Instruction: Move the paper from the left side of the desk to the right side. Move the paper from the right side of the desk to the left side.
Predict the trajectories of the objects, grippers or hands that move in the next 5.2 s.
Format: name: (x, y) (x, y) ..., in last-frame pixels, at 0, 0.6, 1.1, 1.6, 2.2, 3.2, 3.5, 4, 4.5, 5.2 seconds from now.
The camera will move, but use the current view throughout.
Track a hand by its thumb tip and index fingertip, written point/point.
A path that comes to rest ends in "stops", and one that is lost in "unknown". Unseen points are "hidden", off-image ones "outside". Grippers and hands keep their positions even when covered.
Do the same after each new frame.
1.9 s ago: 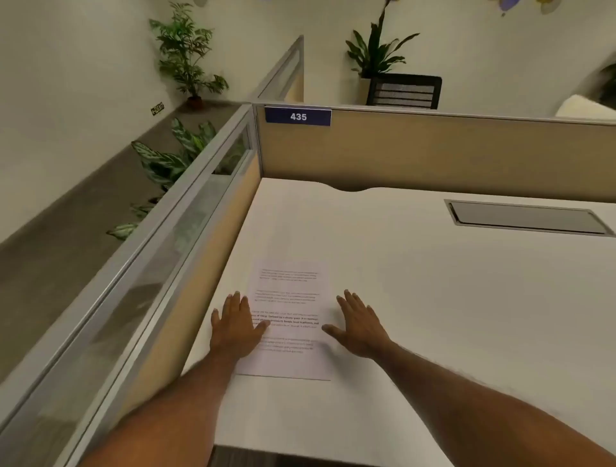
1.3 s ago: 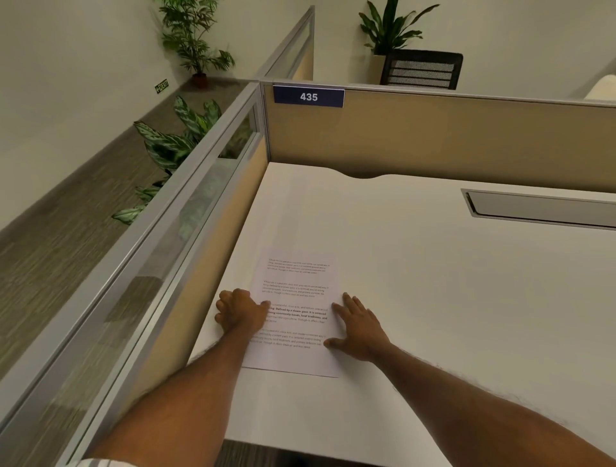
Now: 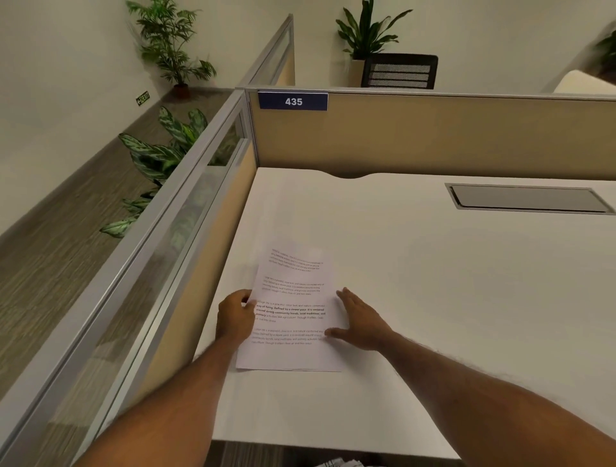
printed white paper sheet: (292, 306) (342, 289) (464, 316) (575, 328) outside outside stops
left hand: (251, 301)/(252, 295) (301, 287)/(304, 283) (416, 305)/(414, 304) (519, 312)/(521, 312) (600, 310)/(605, 312) outside outside (566, 313)/(529, 275) (445, 315)/(411, 284) (339, 307)/(307, 284)
right hand: (324, 332)/(340, 289) (382, 301)/(395, 294) (517, 333)/(518, 332) outside outside outside outside outside/(607, 273) (490, 312)/(485, 281) (380, 309)/(371, 279)

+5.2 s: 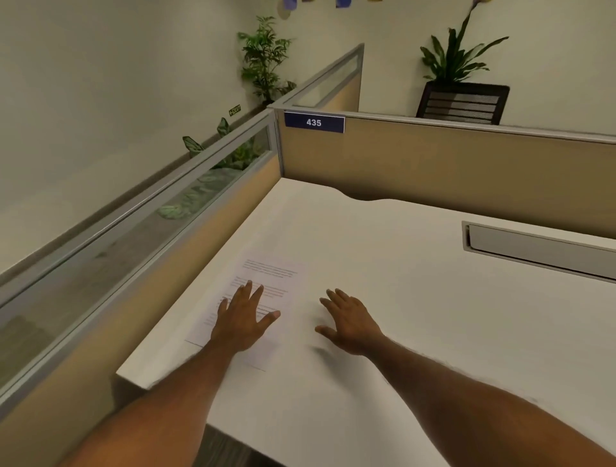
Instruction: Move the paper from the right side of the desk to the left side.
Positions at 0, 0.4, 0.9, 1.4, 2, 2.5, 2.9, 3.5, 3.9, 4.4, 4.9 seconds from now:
printed white paper sheet: (252, 306) (252, 306) (252, 306) (249, 305) (263, 286) (338, 309) (425, 345) (527, 406) (530, 405) (527, 401) (527, 401)
left hand: (277, 310)/(260, 284) (242, 300)/(230, 276) (232, 303)/(217, 284) (223, 290)/(219, 286) (230, 276)/(227, 275) (302, 291)/(299, 289) (381, 325)/(376, 322) (472, 382)/(462, 366) (497, 424)/(483, 370) (464, 394)/(450, 345) (351, 337)/(341, 300)
right hand: (317, 324)/(324, 295) (279, 313)/(293, 290) (270, 326)/(290, 299) (271, 327)/(290, 299) (292, 294)/(327, 289) (375, 343)/(377, 342) (478, 388)/(475, 384) (606, 452)/(603, 448) (602, 453)/outside (551, 410)/(563, 396) (411, 342)/(422, 322)

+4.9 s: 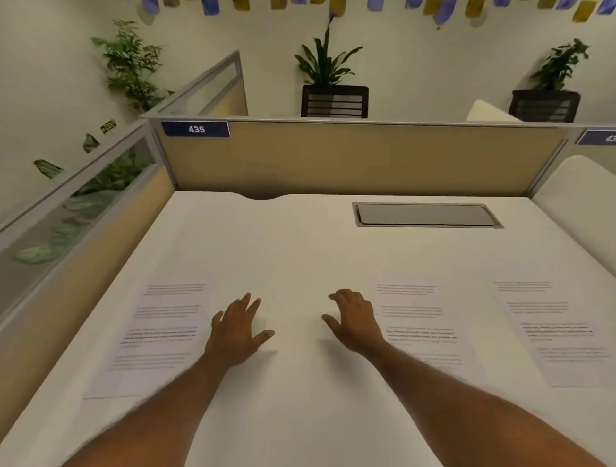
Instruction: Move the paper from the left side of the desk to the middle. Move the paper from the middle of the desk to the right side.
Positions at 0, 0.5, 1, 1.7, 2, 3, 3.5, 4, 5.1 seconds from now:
printed white paper sheet: (160, 332) (160, 332) (160, 332) (171, 330) (174, 326) (292, 329) (292, 331) (293, 331) (274, 314)
left hand: (272, 327)/(257, 296) (161, 332)/(152, 301) (131, 336)/(107, 320) (118, 322)/(119, 318) (115, 317)/(116, 315) (243, 325)/(238, 302) (254, 352)/(254, 316) (255, 351)/(252, 312) (381, 333)/(375, 299)
right hand: (324, 314)/(331, 294) (209, 322)/(222, 298) (185, 342)/(204, 313) (186, 348)/(203, 314) (190, 325)/(221, 295) (314, 328)/(317, 323) (313, 337)/(326, 314) (313, 339)/(325, 318) (446, 355)/(460, 337)

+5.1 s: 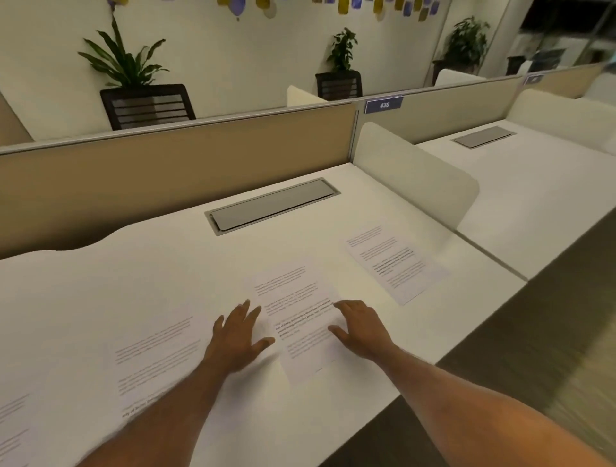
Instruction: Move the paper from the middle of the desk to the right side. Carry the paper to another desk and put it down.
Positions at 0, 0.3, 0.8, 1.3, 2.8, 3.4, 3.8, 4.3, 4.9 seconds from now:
printed white paper sheet: (391, 258) (391, 258) (391, 258) (392, 259) (405, 259) (517, 251) outside outside outside
left hand: (271, 334)/(256, 303) (313, 316)/(297, 286) (376, 286)/(356, 262) (390, 284)/(368, 261) (392, 286)/(371, 263) (487, 246)/(468, 245) (590, 240)/(586, 241) outside outside
right hand: (329, 324)/(335, 302) (366, 303)/(370, 284) (415, 269)/(416, 252) (415, 260)/(421, 245) (429, 253)/(430, 249) (548, 271)/(545, 270) outside outside outside

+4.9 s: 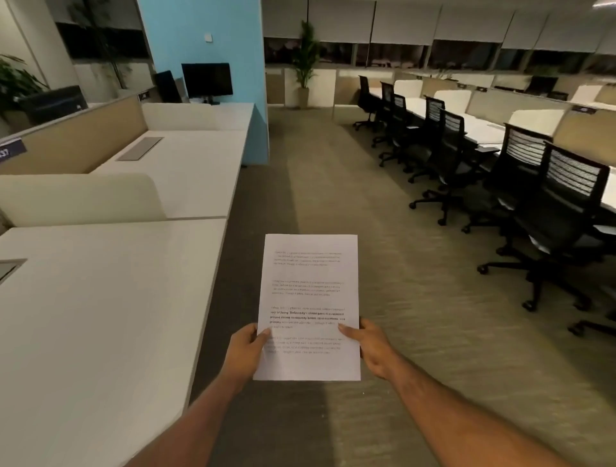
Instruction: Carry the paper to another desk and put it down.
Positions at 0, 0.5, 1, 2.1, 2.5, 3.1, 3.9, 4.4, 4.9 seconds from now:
printed white paper sheet: (309, 305) (317, 214) (306, 176) (292, 121) (285, 111) (274, 99) (242, 93) (230, 100) (229, 102)
left hand: (268, 330)/(272, 334) (289, 219)/(291, 225) (285, 181)/(287, 185) (278, 126)/(280, 129) (273, 117)/(274, 119) (263, 104)/(265, 106) (233, 102)/(235, 104) (224, 108)/(222, 109) (231, 115)/(223, 114)
right hand: (338, 330)/(337, 322) (336, 234)/(334, 233) (322, 186)/(323, 190) (303, 129)/(304, 132) (295, 118)/(295, 119) (281, 105)/(281, 107) (249, 99)/(249, 99) (235, 102)/(235, 103) (229, 108)/(228, 109)

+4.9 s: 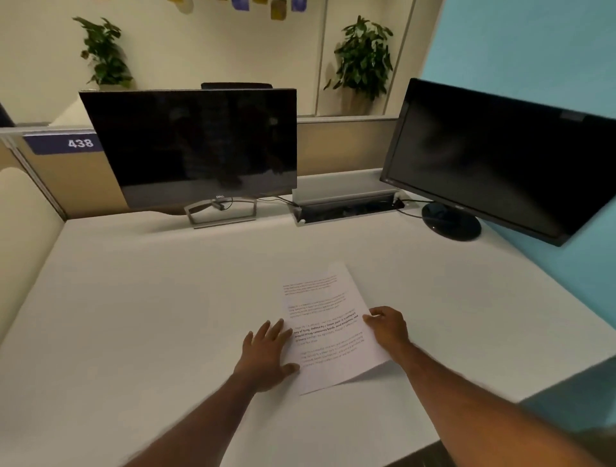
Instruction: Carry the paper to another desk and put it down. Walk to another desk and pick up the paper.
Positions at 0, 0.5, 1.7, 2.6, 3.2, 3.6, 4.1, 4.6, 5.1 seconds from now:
printed white paper sheet: (327, 325) (335, 324) (309, 326) hidden hidden hidden hidden hidden hidden
left hand: (297, 363)/(288, 325) (300, 365)/(289, 326) outside unknown
right hand: (365, 318)/(368, 316) (356, 342)/(360, 315) (75, 424)/(77, 383) unknown

